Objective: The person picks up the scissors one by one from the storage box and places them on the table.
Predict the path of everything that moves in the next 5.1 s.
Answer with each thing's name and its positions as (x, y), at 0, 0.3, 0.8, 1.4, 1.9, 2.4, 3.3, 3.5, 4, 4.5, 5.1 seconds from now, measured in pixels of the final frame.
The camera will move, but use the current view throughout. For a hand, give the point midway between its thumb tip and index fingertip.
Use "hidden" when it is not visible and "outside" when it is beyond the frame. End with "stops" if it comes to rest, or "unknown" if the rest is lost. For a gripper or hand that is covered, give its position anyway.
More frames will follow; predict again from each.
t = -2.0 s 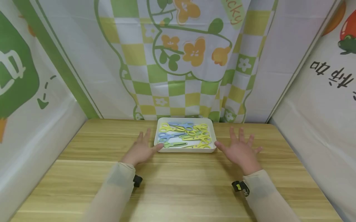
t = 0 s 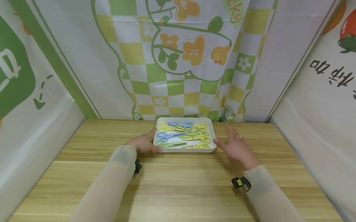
yellow scissors: (198, 138) (198, 138) (198, 138) (198, 138) (198, 138) (198, 139) (198, 141) (198, 141) (199, 140) (201, 133) (204, 130)
right hand: (216, 132) (215, 127) (215, 121) (206, 124) (201, 130) (202, 134) (203, 136) (203, 136) (204, 135) (204, 133) (206, 130)

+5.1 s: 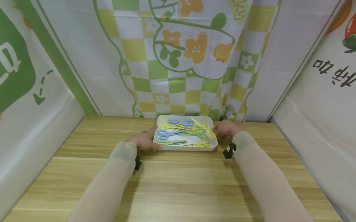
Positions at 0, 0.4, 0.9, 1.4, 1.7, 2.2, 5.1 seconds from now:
yellow scissors: (205, 128) (209, 126) (217, 128) (232, 134) (238, 137) (252, 142) (263, 162)
right hand: (207, 129) (209, 130) (216, 134) (230, 140) (237, 143) (251, 150) unknown

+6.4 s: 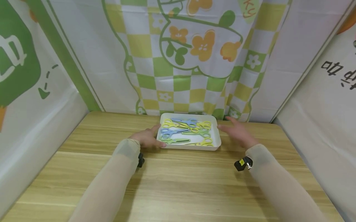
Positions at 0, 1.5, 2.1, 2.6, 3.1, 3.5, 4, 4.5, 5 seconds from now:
yellow scissors: (201, 144) (201, 144) (201, 144) (203, 142) (205, 140) (205, 137) (207, 133) (216, 126) (231, 122)
right hand: (217, 121) (209, 139) (210, 138) (211, 139) (210, 137) (209, 137) (210, 135) (215, 133) (226, 134)

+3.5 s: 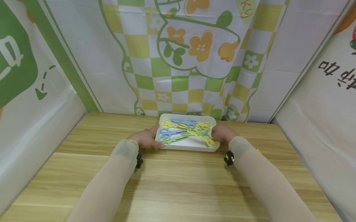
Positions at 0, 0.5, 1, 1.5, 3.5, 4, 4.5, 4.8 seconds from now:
yellow scissors: (203, 137) (206, 133) (214, 126) (230, 122) hidden (249, 162) stops
right hand: (208, 137) (209, 135) (213, 133) (224, 134) unknown

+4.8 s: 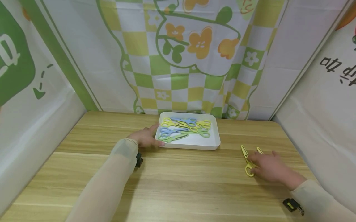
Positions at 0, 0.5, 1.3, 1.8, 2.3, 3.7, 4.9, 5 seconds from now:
blue scissors: (186, 120) (186, 120) (186, 120) (186, 120) (185, 121) (188, 132) (194, 136) (194, 136)
right hand: (241, 163) (241, 166) (240, 147) (205, 126) (187, 128) (199, 129) (202, 138) (203, 138)

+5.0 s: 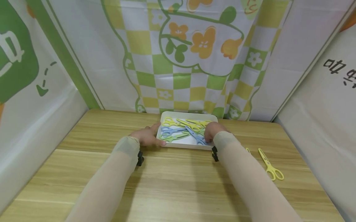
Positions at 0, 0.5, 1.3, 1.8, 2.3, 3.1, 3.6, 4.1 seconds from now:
blue scissors: (195, 136) (196, 135) (200, 133) (210, 131) (217, 128) (232, 134) (232, 146) (233, 159)
right hand: (204, 138) (204, 138) (205, 135) (212, 135) (218, 136) (230, 142) unknown

